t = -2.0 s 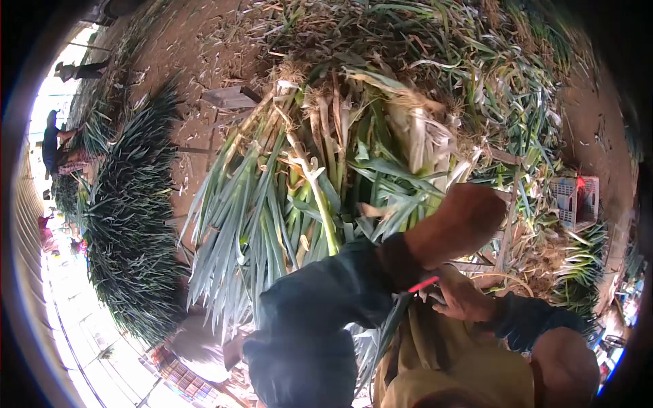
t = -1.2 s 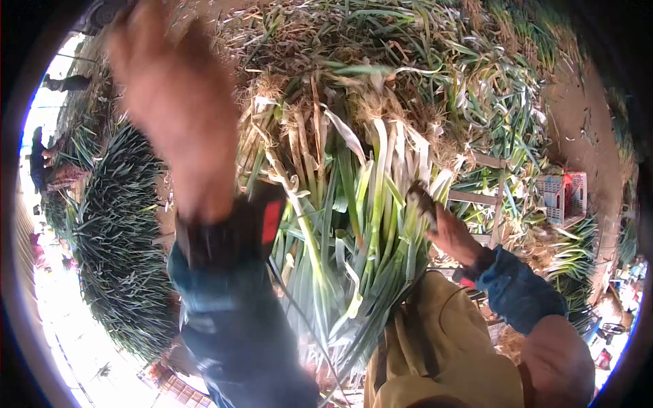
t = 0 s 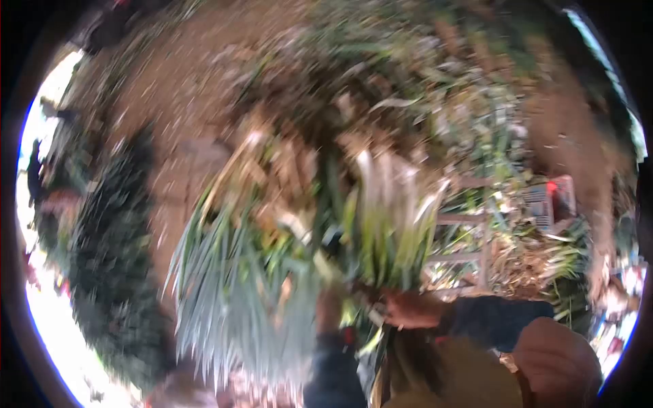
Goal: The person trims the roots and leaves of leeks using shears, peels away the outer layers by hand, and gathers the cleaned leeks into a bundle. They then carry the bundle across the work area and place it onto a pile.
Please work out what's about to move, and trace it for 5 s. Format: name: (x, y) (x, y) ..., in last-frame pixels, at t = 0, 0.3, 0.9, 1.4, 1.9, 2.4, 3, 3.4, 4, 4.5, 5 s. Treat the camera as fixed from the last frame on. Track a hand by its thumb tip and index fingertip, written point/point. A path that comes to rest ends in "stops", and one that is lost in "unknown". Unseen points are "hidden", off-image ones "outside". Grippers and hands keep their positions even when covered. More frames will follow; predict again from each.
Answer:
metal hand tool with thin tip: (367, 297) (368, 287) (382, 281) (362, 288) (344, 276) (347, 279) (386, 268) (366, 275) (359, 290) (354, 309) (357, 288)
long leek with pale stalk: (326, 269) (329, 274) (339, 258) (337, 277) (338, 285) (341, 267) (349, 256) (349, 256) hidden hidden hidden
thick leek with dry skin: hidden hidden hidden hidden hidden hidden hidden hidden (313, 251) (317, 270) (318, 273)
leek with tan outer skin: hidden hidden hidden hidden hidden hidden hidden hidden (271, 282) (278, 286) (289, 288)
left hand: (336, 292)/(338, 286) (347, 295)/(349, 292) (352, 278)/(354, 274) (360, 302)/(357, 292) (358, 304)/(358, 298) (374, 289)/(377, 282) (244, 278)/(213, 266) (260, 290)/(250, 285) (306, 288)/(302, 286) (322, 285)/(320, 277) (328, 283)/(320, 281)
right hand: (389, 320)/(381, 304) (388, 308)/(387, 284) (396, 304)/(397, 284) (381, 312)/(381, 283) (367, 298)/(361, 268) (371, 290)/(363, 260) (399, 296)/(400, 272) (388, 296)/(386, 287) (378, 312)/(377, 286) (373, 332)/(371, 302) (377, 318)/(376, 287)

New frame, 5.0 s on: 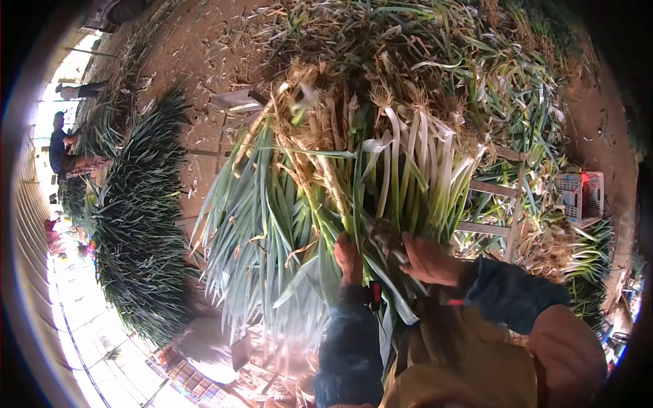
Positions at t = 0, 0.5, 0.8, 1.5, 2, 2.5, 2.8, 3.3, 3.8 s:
metal hand tool with thin tip: (388, 241) (381, 226) (413, 289) (405, 266) (365, 206) (394, 229) (386, 209) (377, 183) (434, 215)
thick leek with dry skin: (349, 224) (357, 229) (360, 237) (358, 232) (358, 226) (349, 203) (364, 209) (366, 191) (405, 203)
left hand: (359, 236)/(350, 234) (361, 244)/(361, 241) (364, 253)/(366, 244) (369, 250)/(371, 249) (369, 245)/(365, 249) (362, 221)/(346, 207) (374, 230)/(363, 218) (379, 210)/(369, 209) (423, 218)/(411, 217)
right hand: (405, 274)/(407, 241) (400, 266)/(392, 231) (431, 310)/(430, 278) (421, 285)/(421, 252) (386, 235)/(386, 202) (410, 260)/(409, 219) (404, 234)/(404, 204) (392, 207)/(393, 178) (450, 236)/(449, 205)

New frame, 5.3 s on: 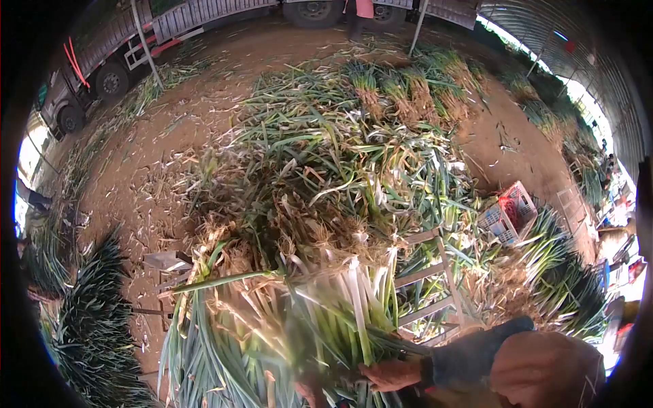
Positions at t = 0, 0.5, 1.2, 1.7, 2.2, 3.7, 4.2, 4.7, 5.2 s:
metal hand tool with thin tip: (349, 374) (319, 351) (297, 345) (345, 354) (345, 389) (264, 336) (325, 341) (360, 310) (357, 307)
leek with tan outer skin: (291, 359) (277, 370) (270, 380) (272, 382) (272, 380) (285, 376) (308, 360) (341, 330) (354, 328)
left hand: (310, 366)/(297, 358) (318, 373)/(304, 361) (333, 383)/(317, 370) (323, 373)/(313, 372) (318, 379)/(308, 376) (337, 386)/(318, 377) (349, 379)/(331, 368) (364, 355)/(339, 356) (357, 357)/(338, 357)
right hand: (376, 383)/(360, 370) (348, 369)/(336, 344) (323, 354)/(306, 336) (371, 373)/(358, 351) (371, 397)/(354, 379) (284, 346)/(277, 324) (354, 355)/(341, 338) (383, 339)/(365, 313) (375, 329)/(370, 306)

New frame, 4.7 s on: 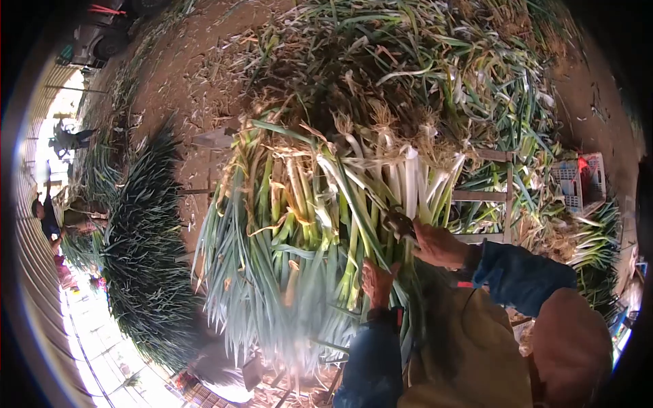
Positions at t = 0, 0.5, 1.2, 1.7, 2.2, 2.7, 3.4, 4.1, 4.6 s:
metal hand tool with thin tip: (399, 223) (402, 213) (504, 374) (508, 381) hidden hidden hidden hidden hidden
bunch of peeled leeks: (400, 219) (400, 219) (400, 219) (400, 219) (400, 219) (389, 233) (391, 225) (394, 232) (395, 233)
left hand: (394, 267)/(369, 261) (387, 267)/(369, 260) (376, 267)/(362, 256) (367, 272)/(356, 255) (371, 267)/(357, 258) (378, 259)/(359, 248) (378, 249)/(358, 237) (385, 242)/(363, 239) (387, 234)/(354, 226)
right hand: (413, 270)/(403, 229) (413, 245)/(417, 216) (486, 382)/(493, 380) (486, 314)/(493, 309) (512, 277)/(516, 266) (402, 235)/(410, 222) (388, 229)/(386, 215) (387, 269)/(391, 255) (419, 236)/(421, 227)

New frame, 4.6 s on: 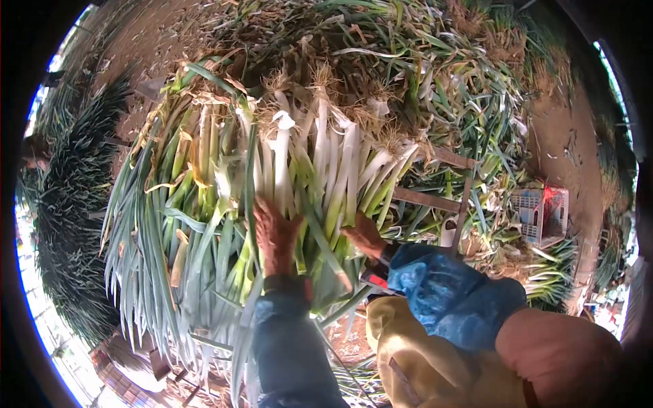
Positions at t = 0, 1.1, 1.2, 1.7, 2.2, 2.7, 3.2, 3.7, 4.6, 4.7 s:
bunch of peeled leeks: (316, 224) (323, 220) (321, 218) (321, 227) (349, 246) (344, 245) (354, 230) (361, 228) (462, 140) (462, 140)
leafy leek with ragged skin: (225, 199) (225, 199) (225, 199) (225, 199) (332, 206) (369, 59) (405, 154) (472, 119) (459, 107) (389, 101)
clump of torn leek leaves: hidden hidden hidden (245, 102) (345, 99) (353, 14) (415, 81) (484, 69) (525, 125) (514, 140)
left hand: (298, 216)/(255, 196) (321, 219)/(290, 206) (322, 220)/(291, 205) (321, 220)/(291, 205) (363, 239)/(346, 217) (360, 231)/(337, 213) (365, 224)/(340, 209) (364, 233)/(335, 207) (383, 59)/(382, 61) (356, 43)/(352, 42)
right hand: (342, 229)/(348, 218) (306, 148)/(304, 127) (327, 121)/(326, 113) (275, 153)/(231, 133) (381, 158)/(381, 150) (407, 9)/(410, 7) (470, 143)/(458, 136) (521, 137)/(513, 122) (549, 144)/(549, 142) (550, 144)/(549, 143)

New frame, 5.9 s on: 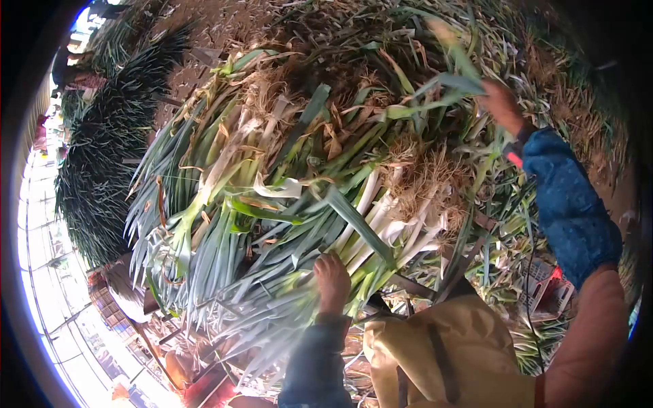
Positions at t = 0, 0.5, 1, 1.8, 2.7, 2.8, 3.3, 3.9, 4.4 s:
bunch of peeled leeks: (347, 260) (358, 253) (355, 250) (372, 263) (370, 295) (369, 295) (373, 297) (382, 292) (385, 287)
loose leek leaf strips: hidden (381, 165) (517, 80) hidden hidden hidden hidden hidden hidden
left hand: (343, 266)/(334, 251) (364, 248)/(343, 235) (363, 242)/(340, 232) (382, 273)/(365, 257) (367, 311)/(351, 294) (363, 310)/(351, 296) (367, 311)/(364, 306) (376, 317)/(372, 306) (382, 317)/(378, 303)
right hand: (473, 101)/(471, 86) (383, 198)/(382, 194) (546, 95)/(547, 93) (513, 132)/(509, 120) (385, 230)/(382, 224) (394, 221)/(396, 220) (402, 256)/(381, 224) (512, 138)/(509, 133) (390, 270)/(378, 248)

